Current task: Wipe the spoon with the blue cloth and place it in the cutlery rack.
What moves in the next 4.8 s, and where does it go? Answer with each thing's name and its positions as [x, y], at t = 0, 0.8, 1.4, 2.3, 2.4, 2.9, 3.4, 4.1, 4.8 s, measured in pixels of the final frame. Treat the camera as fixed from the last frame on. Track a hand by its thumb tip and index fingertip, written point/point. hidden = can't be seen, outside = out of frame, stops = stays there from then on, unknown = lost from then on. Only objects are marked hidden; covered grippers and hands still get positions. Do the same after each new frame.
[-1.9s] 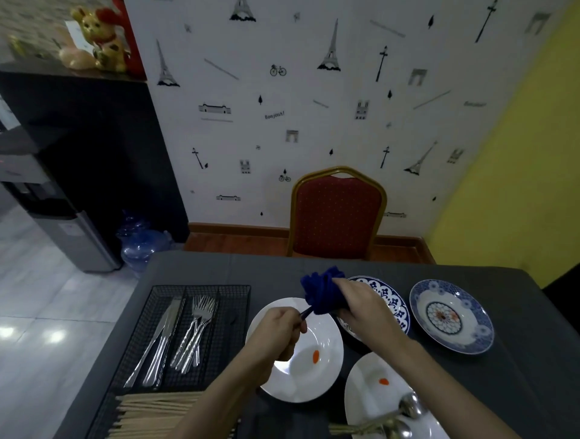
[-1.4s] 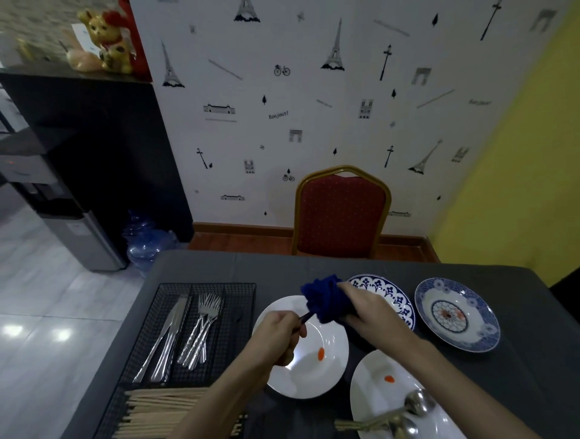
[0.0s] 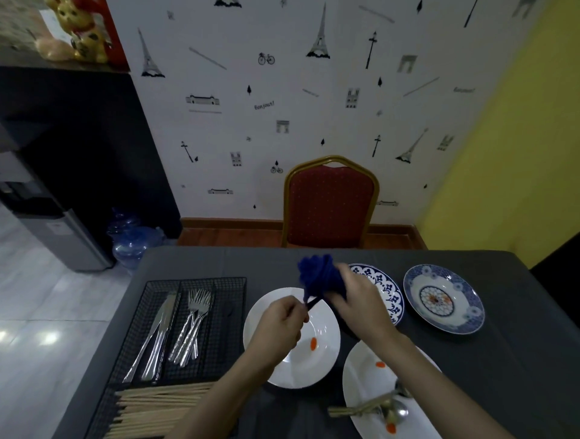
blue cloth: [321, 276] [351, 261] [313, 277] [328, 273] [323, 280] [329, 307] [406, 342] [491, 406] [439, 337]
metal spoon: [312, 303] [298, 288] [297, 294] [248, 298] [228, 311] [228, 324] [229, 329] stops
metal spoon: [381, 399] [381, 399] [381, 399] [381, 399] [381, 399] [381, 399] [381, 399] [397, 394] [360, 347]
left hand: [300, 307]/[307, 322] [282, 295]/[286, 311] [291, 296]/[300, 310] [238, 312]/[244, 321] [218, 322]/[227, 329] [224, 344]/[224, 341] [345, 352]/[342, 354] [373, 387]/[369, 387] [342, 361]/[351, 363]
right hand: [323, 290]/[327, 268] [346, 265]/[358, 257] [315, 298]/[318, 276] [329, 278]/[338, 272] [322, 286]/[330, 279] [328, 308]/[334, 303] [411, 340]/[415, 340] [493, 405]/[499, 410] [438, 330]/[448, 331]

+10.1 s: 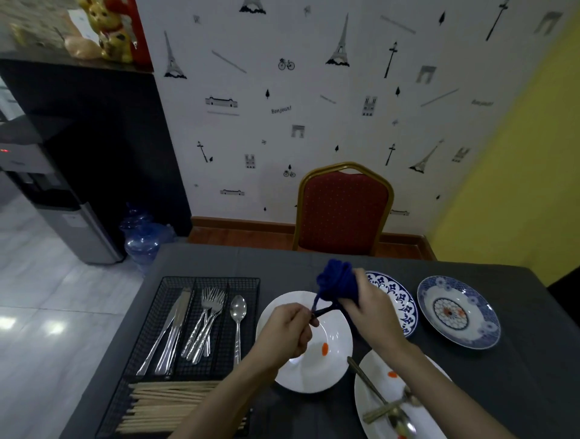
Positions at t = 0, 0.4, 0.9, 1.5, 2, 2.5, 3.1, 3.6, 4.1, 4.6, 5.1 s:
blue cloth: [337, 281] [312, 288] [347, 266] [327, 308] [380, 322] [489, 395] [435, 323] [328, 283] [321, 287] [344, 273] [331, 285]
metal spoon: [322, 311] [315, 304] [307, 294] [240, 325] stops
metal spoon: [379, 396] [379, 396] [379, 396] [379, 396] [379, 396] [382, 401] [350, 332] [316, 307] [323, 304] [330, 300] hidden
left hand: [303, 310]/[316, 326] [300, 301]/[311, 313] [293, 302]/[300, 316] [232, 345]/[237, 345] [316, 330]/[320, 326] [374, 384]/[376, 376] [346, 337]/[354, 341] [305, 312]/[321, 321] [310, 307]/[321, 314] [319, 302]/[333, 314] [317, 309]/[327, 319]
right hand: [337, 297]/[342, 275] [317, 304]/[320, 278] [344, 275]/[353, 264] [323, 310]/[333, 297] [381, 328]/[388, 315] [483, 399]/[493, 388] [434, 317]/[446, 314] [329, 302]/[339, 284] [322, 307]/[331, 289] [349, 288]/[358, 273] [337, 302]/[341, 283]

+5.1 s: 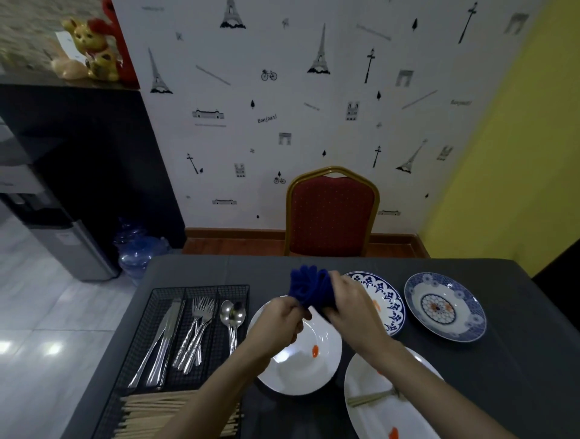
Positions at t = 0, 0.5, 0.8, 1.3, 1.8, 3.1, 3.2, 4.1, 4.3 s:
blue cloth: [312, 286] [309, 289] [312, 284] [349, 260] [322, 284] [307, 317] [306, 319] [469, 399] [478, 406]
metal spoon: hidden hidden hidden [310, 297] [314, 306] [227, 328] [227, 328] [241, 336] [241, 336]
metal spoon: [378, 396] [378, 396] [378, 396] [378, 396] [378, 396] [378, 396] [378, 396] [388, 388] [391, 385]
left hand: [298, 311]/[309, 320] [302, 308]/[312, 315] [300, 301]/[311, 310] [298, 304]/[309, 315] [307, 312]/[316, 320] [224, 351]/[217, 340] [227, 354]/[214, 336] [370, 384]/[370, 374] [388, 381]/[383, 385]
right hand: [319, 303]/[321, 284] [317, 303]/[319, 284] [319, 302]/[323, 280] [348, 269]/[359, 258] [322, 303]/[327, 281] [302, 316]/[314, 307] [302, 318]/[312, 307] [468, 399]/[476, 389] [484, 398]/[488, 401]

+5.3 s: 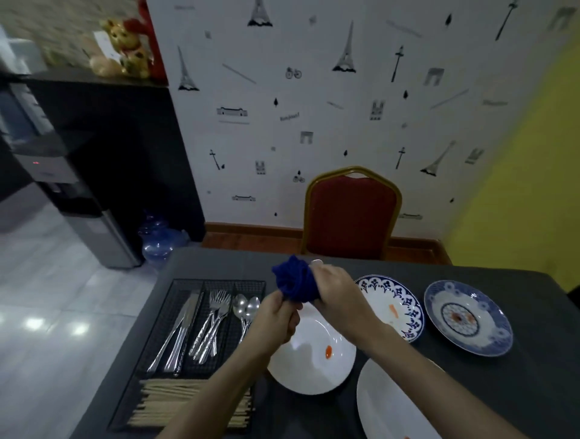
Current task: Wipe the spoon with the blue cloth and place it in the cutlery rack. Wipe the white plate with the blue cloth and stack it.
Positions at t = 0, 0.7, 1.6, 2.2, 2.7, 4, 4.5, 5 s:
blue cloth: [295, 280] [331, 270] [342, 266] [309, 274] [316, 273] [438, 399] [418, 432] [394, 378]
metal spoon: hidden [317, 295] [304, 299] hidden hidden [243, 327] stops
left hand: [293, 300]/[300, 310] [306, 301]/[315, 313] [293, 310]/[297, 321] [298, 294]/[304, 305] [300, 294]/[305, 305] [357, 423]/[357, 422] [362, 397]/[367, 388] [362, 401]/[363, 392]
right hand: [305, 294]/[305, 280] [342, 287]/[341, 266] [339, 274]/[348, 263] [315, 287]/[318, 271] [319, 289]/[323, 271] [450, 425]/[450, 407] outside/[419, 436] [384, 402]/[394, 374]

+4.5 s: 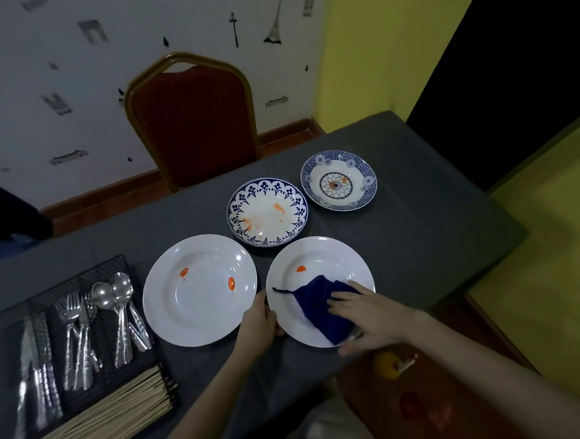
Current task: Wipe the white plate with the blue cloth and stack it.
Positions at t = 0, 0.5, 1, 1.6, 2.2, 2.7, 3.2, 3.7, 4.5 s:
blue cloth: [324, 306] [295, 272] [331, 290] [297, 272] [305, 307] [318, 263] [375, 267] [424, 217] [465, 214]
white plate: [321, 291] [319, 290] [318, 292] [319, 291] [320, 293] [327, 288] [387, 254] [440, 241] [466, 203]
left hand: [272, 307]/[276, 296] [275, 309]/[273, 301] [272, 309]/[272, 304] [274, 312]/[273, 306] [276, 308]/[275, 300] [278, 296]/[282, 294] [336, 249]/[341, 252] [396, 238]/[393, 237] [426, 218]/[426, 219]
right hand: [339, 349]/[327, 306] [293, 298]/[295, 268] [342, 306]/[331, 293] [313, 302]/[303, 279] [317, 326]/[301, 304] [328, 280]/[320, 261] [392, 288]/[373, 263] [432, 233]/[423, 221] [470, 225]/[468, 220]

